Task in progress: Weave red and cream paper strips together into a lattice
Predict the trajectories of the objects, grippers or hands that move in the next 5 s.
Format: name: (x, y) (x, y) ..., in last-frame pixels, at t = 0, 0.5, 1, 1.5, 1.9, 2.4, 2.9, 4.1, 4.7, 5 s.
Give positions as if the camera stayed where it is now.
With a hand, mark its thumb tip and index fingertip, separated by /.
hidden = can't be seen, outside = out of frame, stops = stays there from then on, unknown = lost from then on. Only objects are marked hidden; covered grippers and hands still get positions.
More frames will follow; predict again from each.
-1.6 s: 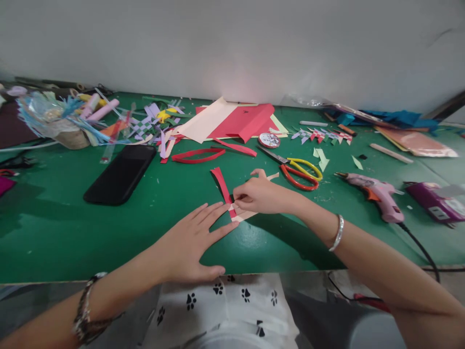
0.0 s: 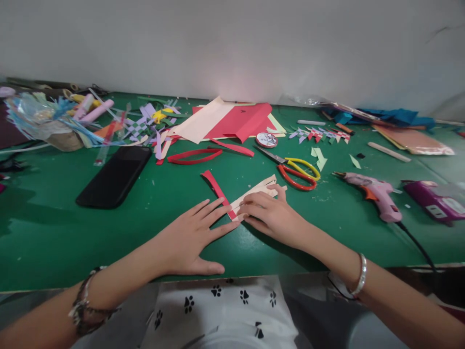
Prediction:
cream paper strips: (251, 196) (252, 195) (252, 195) (256, 194) (251, 201) (250, 200) (251, 199) (257, 199) (260, 198) (263, 194)
long red paper strip: (235, 147) (235, 147) (235, 147) (235, 147) (235, 147) (235, 147) (235, 147) (235, 150) (268, 147) (296, 148)
left hand: (224, 272)/(239, 224) (219, 269)/(238, 225) (219, 267)/(239, 224) (220, 267)/(239, 225) (220, 266)/(240, 225) (218, 263)/(240, 226) (218, 264)/(240, 226) (221, 266)/(239, 220) (252, 205)/(250, 189) (254, 213)/(253, 183)
right hand: (246, 215)/(241, 217) (249, 220)/(239, 214) (253, 223)/(240, 213) (246, 240)/(237, 202) (263, 217)/(256, 191) (262, 208)/(251, 200) (262, 192)/(267, 200) (248, 156)/(244, 155) (266, 152)/(267, 154) (281, 154)/(284, 154)

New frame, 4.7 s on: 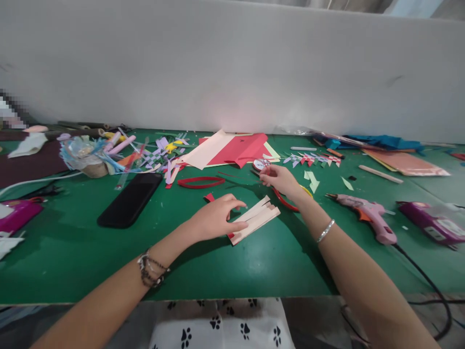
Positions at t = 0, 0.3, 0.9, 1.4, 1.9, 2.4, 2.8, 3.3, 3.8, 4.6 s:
long red paper strip: (262, 173) (285, 174) (287, 182) (295, 219) (298, 217) (296, 219) (295, 220) (291, 224) (288, 226) (279, 236)
left hand: (247, 225)/(246, 210) (250, 232)/(249, 205) (234, 222)/(238, 217) (245, 227)/(249, 217) (254, 226)/(254, 203) (258, 224)/(259, 206) stops
right hand: (260, 177)/(261, 178) (272, 179)/(274, 179) (286, 184)/(281, 185) (299, 220)/(294, 221) (301, 221)/(296, 225) (295, 221)/(293, 228) (295, 220)/(293, 227) (291, 228)/(290, 236) (288, 233)/(283, 238) (280, 246)/(269, 235)

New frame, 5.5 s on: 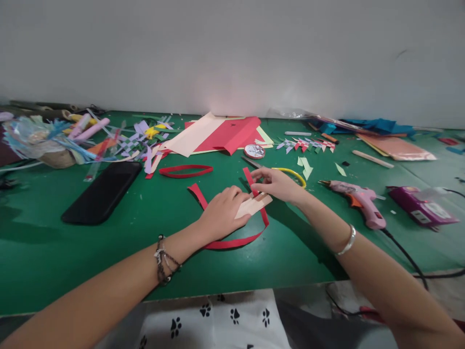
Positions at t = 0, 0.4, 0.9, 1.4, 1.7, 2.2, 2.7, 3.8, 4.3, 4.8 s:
long red paper strip: (262, 231) (260, 225) (264, 221) (267, 225) (267, 229) (275, 241) (278, 245) (275, 252) stops
left hand: (248, 215)/(249, 201) (250, 212)/(250, 201) (247, 213)/(252, 203) (246, 209)/(243, 212) (244, 206)/(244, 212) (242, 208)/(243, 214) (240, 210)/(245, 215) (243, 219)/(242, 220) stops
right hand: (251, 187)/(248, 182) (259, 183)/(261, 183) (260, 185)/(261, 185) (262, 183)/(263, 182) (263, 183)/(263, 182) (262, 185)/(263, 183) (261, 185)/(263, 183) (269, 185)/(270, 182) (277, 186)/(279, 184) (268, 188)/(269, 185)

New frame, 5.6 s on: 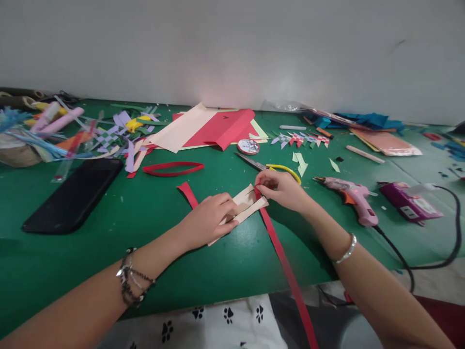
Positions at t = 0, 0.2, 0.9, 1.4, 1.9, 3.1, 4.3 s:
cream paper strips: (243, 207) (243, 206) (239, 211) (232, 215) stops
folded red paper strip: (189, 195) (189, 195) (189, 195) (189, 195) (189, 195) (189, 195) (198, 218)
long red paper strip: (280, 254) (287, 254) (268, 262) (263, 258) (264, 249) (267, 255) (268, 257)
left hand: (236, 220)/(232, 222) (236, 220)/(233, 223) (226, 210)/(242, 214) (241, 201)/(247, 192) (246, 197)/(242, 199) (240, 193)/(240, 197) (216, 237)/(217, 204)
right hand: (258, 189)/(257, 189) (254, 189)/(254, 190) (249, 191)/(251, 195) (253, 193)/(253, 194) (255, 192)/(257, 195) (243, 181)/(247, 192) (239, 189)/(239, 168)

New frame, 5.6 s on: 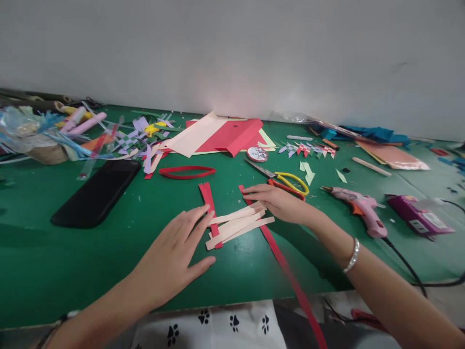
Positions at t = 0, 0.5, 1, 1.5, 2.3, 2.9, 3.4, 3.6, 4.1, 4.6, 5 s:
folded red paper strip: (211, 213) (210, 211) (211, 212) (212, 213) (214, 214) (211, 209) (210, 210) (211, 211) (209, 186) stops
long red paper strip: (282, 262) (279, 258) (273, 252) (271, 253) (269, 256) (268, 253) (268, 253) (268, 253) (270, 252) stops
left hand: (212, 252)/(217, 214) (205, 282)/(220, 236) (200, 292)/(216, 243) (202, 240)/(204, 211) (221, 205)/(214, 182) (212, 197)/(203, 174) (210, 199)/(203, 176) (206, 194)/(206, 177) (227, 233)/(229, 207) stops
right hand: (261, 199)/(239, 200) (259, 200)/(239, 200) (260, 200)/(240, 200) (260, 201)/(240, 200) (256, 203)/(240, 201) (255, 203)/(240, 200) (256, 203)/(239, 201) (258, 200)/(239, 200) (259, 195)/(241, 188) (246, 189)/(240, 183) (242, 190)/(242, 191)

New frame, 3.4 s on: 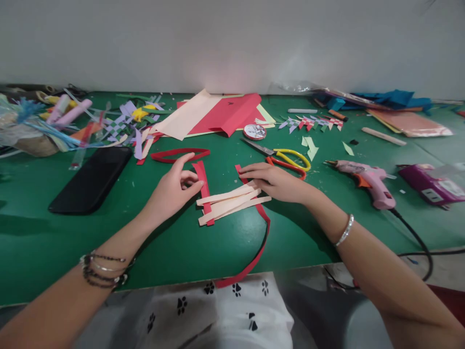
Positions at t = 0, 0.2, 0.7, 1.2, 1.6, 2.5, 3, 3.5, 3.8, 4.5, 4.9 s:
cream paper strips: (230, 203) (230, 203) (236, 199) (236, 198) (236, 199) (242, 196) (240, 197) stops
folded red paper strip: (205, 191) (205, 191) (200, 165) stops
long red paper strip: (267, 231) (267, 231) (268, 229) (269, 226) (270, 226) (263, 214) (261, 214) (259, 224) (265, 230) stops
left hand: (203, 180)/(196, 157) (199, 175)/(198, 158) (223, 213)/(226, 188) (224, 212)/(227, 189) (224, 212)/(227, 189) (235, 193)/(237, 188) (234, 185)/(234, 193) (234, 182)/(232, 192) stops
right hand: (253, 182)/(236, 181) (256, 179)/(236, 180) (256, 174)/(237, 168) (243, 169)/(237, 163) (238, 170)/(238, 171) (260, 160)/(259, 162) (262, 160)/(263, 161) (264, 159)/(266, 161) (266, 159)/(268, 161) (256, 162)/(261, 163) (255, 164)/(259, 159)

